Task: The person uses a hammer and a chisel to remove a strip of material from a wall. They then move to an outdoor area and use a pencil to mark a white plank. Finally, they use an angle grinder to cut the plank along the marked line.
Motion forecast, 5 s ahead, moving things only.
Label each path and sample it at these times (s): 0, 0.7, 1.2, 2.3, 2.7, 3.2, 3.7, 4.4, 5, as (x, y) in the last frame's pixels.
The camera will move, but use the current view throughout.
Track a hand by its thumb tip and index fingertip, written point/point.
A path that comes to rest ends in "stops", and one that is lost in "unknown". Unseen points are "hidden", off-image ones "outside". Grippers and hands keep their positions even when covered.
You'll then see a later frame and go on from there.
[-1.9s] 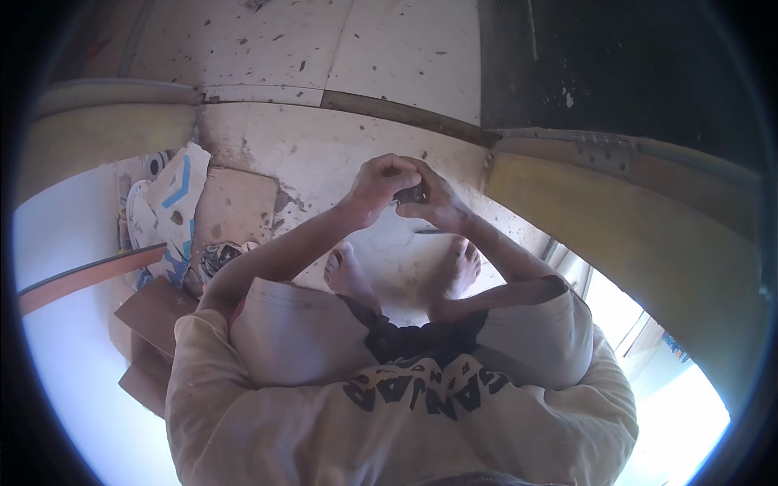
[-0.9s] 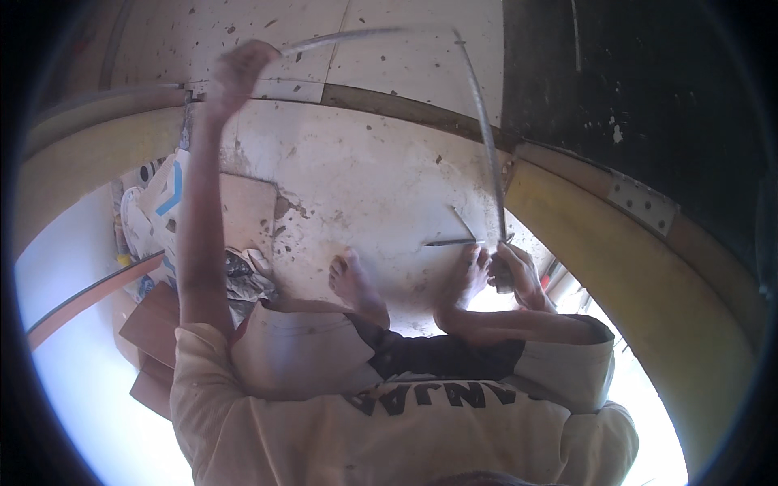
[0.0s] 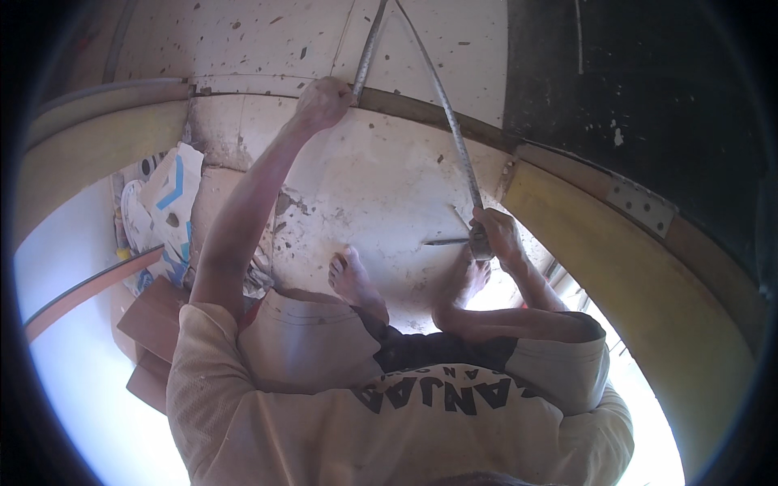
round tape measure with strap: (481, 242) (483, 242) (476, 250) (412, 248) stops
small thin metal chisel: (461, 217) (461, 217) (461, 217) (461, 217) (461, 201) (497, 172) (516, 142) stops
red-handled hammer: hidden (551, 278) (551, 278) (542, 285) (552, 295) (532, 330) (530, 345) (508, 333) (496, 293)
left hand: (351, 97)/(345, 96) (329, 78)/(331, 81) (287, 85)/(290, 84) (443, 223)/(441, 220) (459, 227)/(463, 221) (504, 170)/(509, 166) (513, 159)/(523, 151) (515, 156)/(518, 147) (514, 135)/(518, 138)
right hand: (477, 212)/(473, 226) (477, 212)/(473, 229) (459, 225)/(459, 220) (553, 239)/(560, 239) (551, 277)/(547, 280) (528, 329)/(533, 326) (535, 315)/(531, 298) (535, 288)/(536, 266) (550, 222)/(548, 211)

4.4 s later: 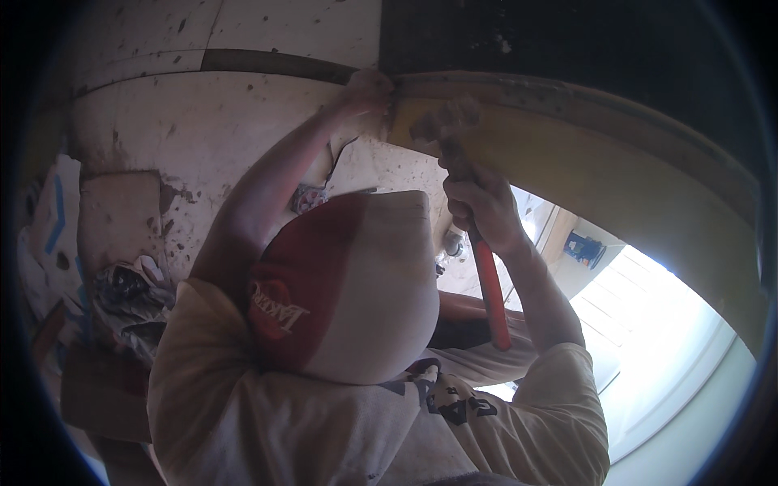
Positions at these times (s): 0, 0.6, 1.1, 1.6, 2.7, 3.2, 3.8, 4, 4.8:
red-handled hammer: (468, 200) (457, 132) (426, 125) (403, 122) (399, 123) (393, 121) (421, 134) (443, 136) (437, 130)
left hand: (389, 100)/(390, 93) (384, 81)/(389, 84) (393, 98)/(392, 96) (393, 88)/(391, 83) (396, 84)/(398, 91) (389, 77)/(391, 78) (396, 91)/(399, 87) (403, 103)/(402, 95) (391, 99)/(393, 82)
right hand: (455, 190)/(447, 172) (453, 119)/(447, 113) (413, 95)/(417, 81) (391, 91)/(407, 81) (382, 93)/(404, 85) (381, 94)/(397, 76) (414, 105)/(429, 84) (439, 98)/(451, 83) (430, 97)/(436, 89)

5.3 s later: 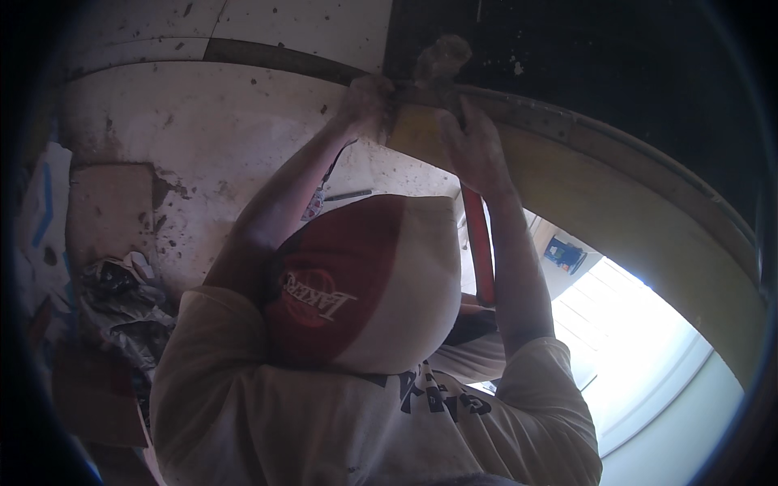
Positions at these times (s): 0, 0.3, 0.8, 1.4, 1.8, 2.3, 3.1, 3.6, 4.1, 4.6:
small thin metal chisel: (395, 87) (393, 89) hidden hidden hidden hidden (393, 84) (381, 84) (370, 85) hidden
red-handled hammer: (463, 148) (459, 150) (427, 133) (417, 134) (418, 136) (426, 141) (453, 143) (454, 188) (455, 231) (442, 222)
left hand: (385, 96)/(391, 89) (385, 99)/(392, 89) (392, 95)/(389, 88) (399, 86)/(391, 86) (404, 90)/(397, 92) (403, 94)/(394, 98) (388, 83)/(391, 88) (392, 97)/(391, 95) (364, 78)/(364, 79) (371, 102)/(371, 98)
right hand: (440, 113)/(449, 101) (434, 117)/(447, 104) (403, 94)/(416, 82) (392, 106)/(408, 85) (396, 108)/(412, 89) (403, 110)/(420, 100) (434, 108)/(442, 102) (429, 153)/(430, 131) (446, 237)/(444, 216) (428, 221)/(438, 207)

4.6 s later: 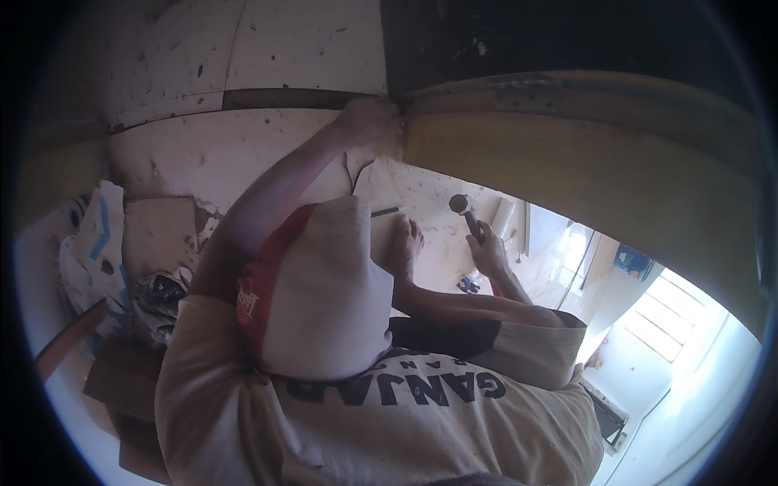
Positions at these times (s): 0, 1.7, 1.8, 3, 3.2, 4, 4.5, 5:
red-handled hammer: (479, 236) (467, 226) (468, 227) (491, 205) stops
left hand: (391, 122)/(393, 118) (309, 189)/(311, 179) (307, 193)/(309, 183) (391, 134)/(396, 112) (398, 129)/(396, 108) (389, 123)/(383, 112) (379, 122)/(375, 117) (349, 108)/(344, 101)
right hand: (469, 236)/(479, 221) (459, 223)/(472, 216) (460, 221)/(474, 215) (414, 210)/(418, 190) (420, 218)/(426, 201) (423, 222)/(428, 203) (423, 224)/(427, 208) (420, 218)/(424, 204)

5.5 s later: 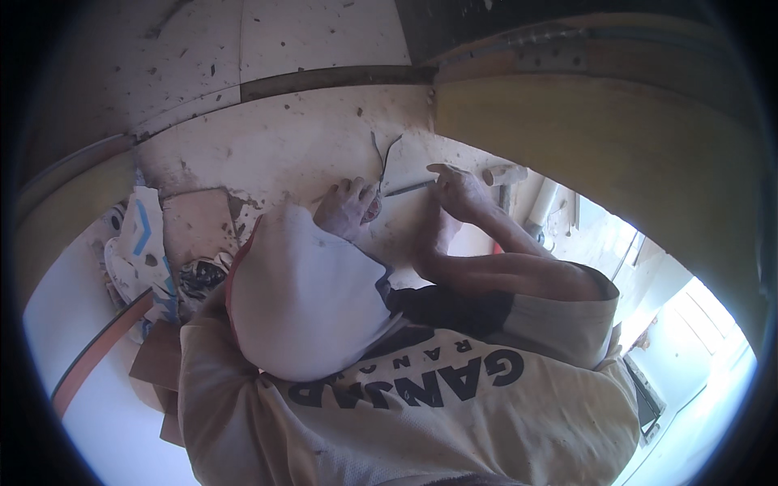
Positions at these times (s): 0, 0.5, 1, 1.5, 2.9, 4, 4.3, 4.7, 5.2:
round tape measure with strap: (367, 207) (378, 144) (348, 139) (302, 136) (222, 102) (218, 102) (203, 106) (209, 104) (209, 103)
left hand: (369, 224)/(369, 187) (391, 162)/(383, 136) (365, 143)/(352, 118) (307, 135)/(302, 125) (244, 96)/(227, 89) (238, 96)/(223, 96) (223, 101)/(206, 102) stops
right hand: (434, 188)/(432, 167) (401, 157)/(388, 144) (380, 143)/(371, 139) (381, 121)/(380, 122) (407, 137)/(406, 134) (364, 78)/(366, 79) (367, 78)/(369, 75) stops

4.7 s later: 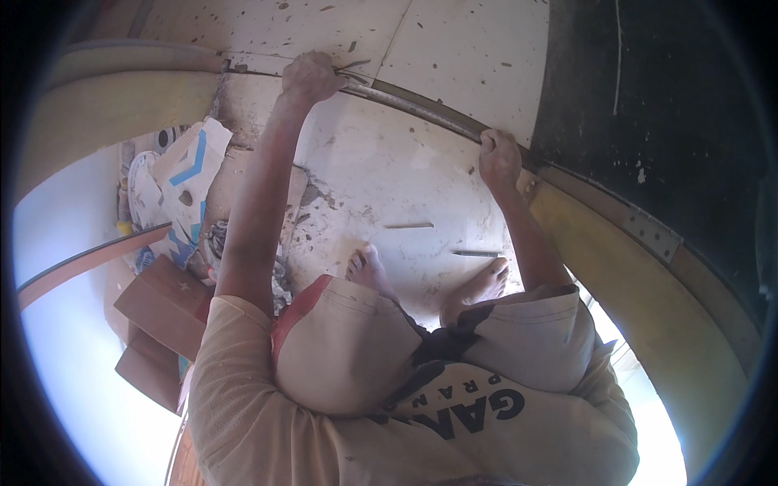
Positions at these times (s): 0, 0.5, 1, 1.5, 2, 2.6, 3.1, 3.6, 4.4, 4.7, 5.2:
round tape measure with strap: (325, 75) (325, 75) (325, 74) (324, 74) (322, 74) (316, 75) (318, 73) (312, 73) (311, 71) (306, 72) (300, 75)
left hand: (344, 81)/(325, 69) (344, 80)/(327, 69) (344, 82)/(324, 69) (344, 82)/(325, 70) (345, 82)/(324, 69) (339, 81)/(319, 69) (337, 80)/(314, 65) (337, 80)/(311, 65) (336, 80)/(313, 61) (333, 75)/(315, 65) (328, 80)/(312, 76)
right hand: (484, 136)/(485, 134) (484, 137)/(486, 133) (485, 135)/(485, 134) (484, 135)/(485, 133) (484, 134)/(484, 133) (478, 134)/(479, 132) (476, 139)/(481, 132) (437, 222)/(443, 205) (436, 231)/(436, 224) (435, 225)/(434, 215) (422, 230)/(422, 219)

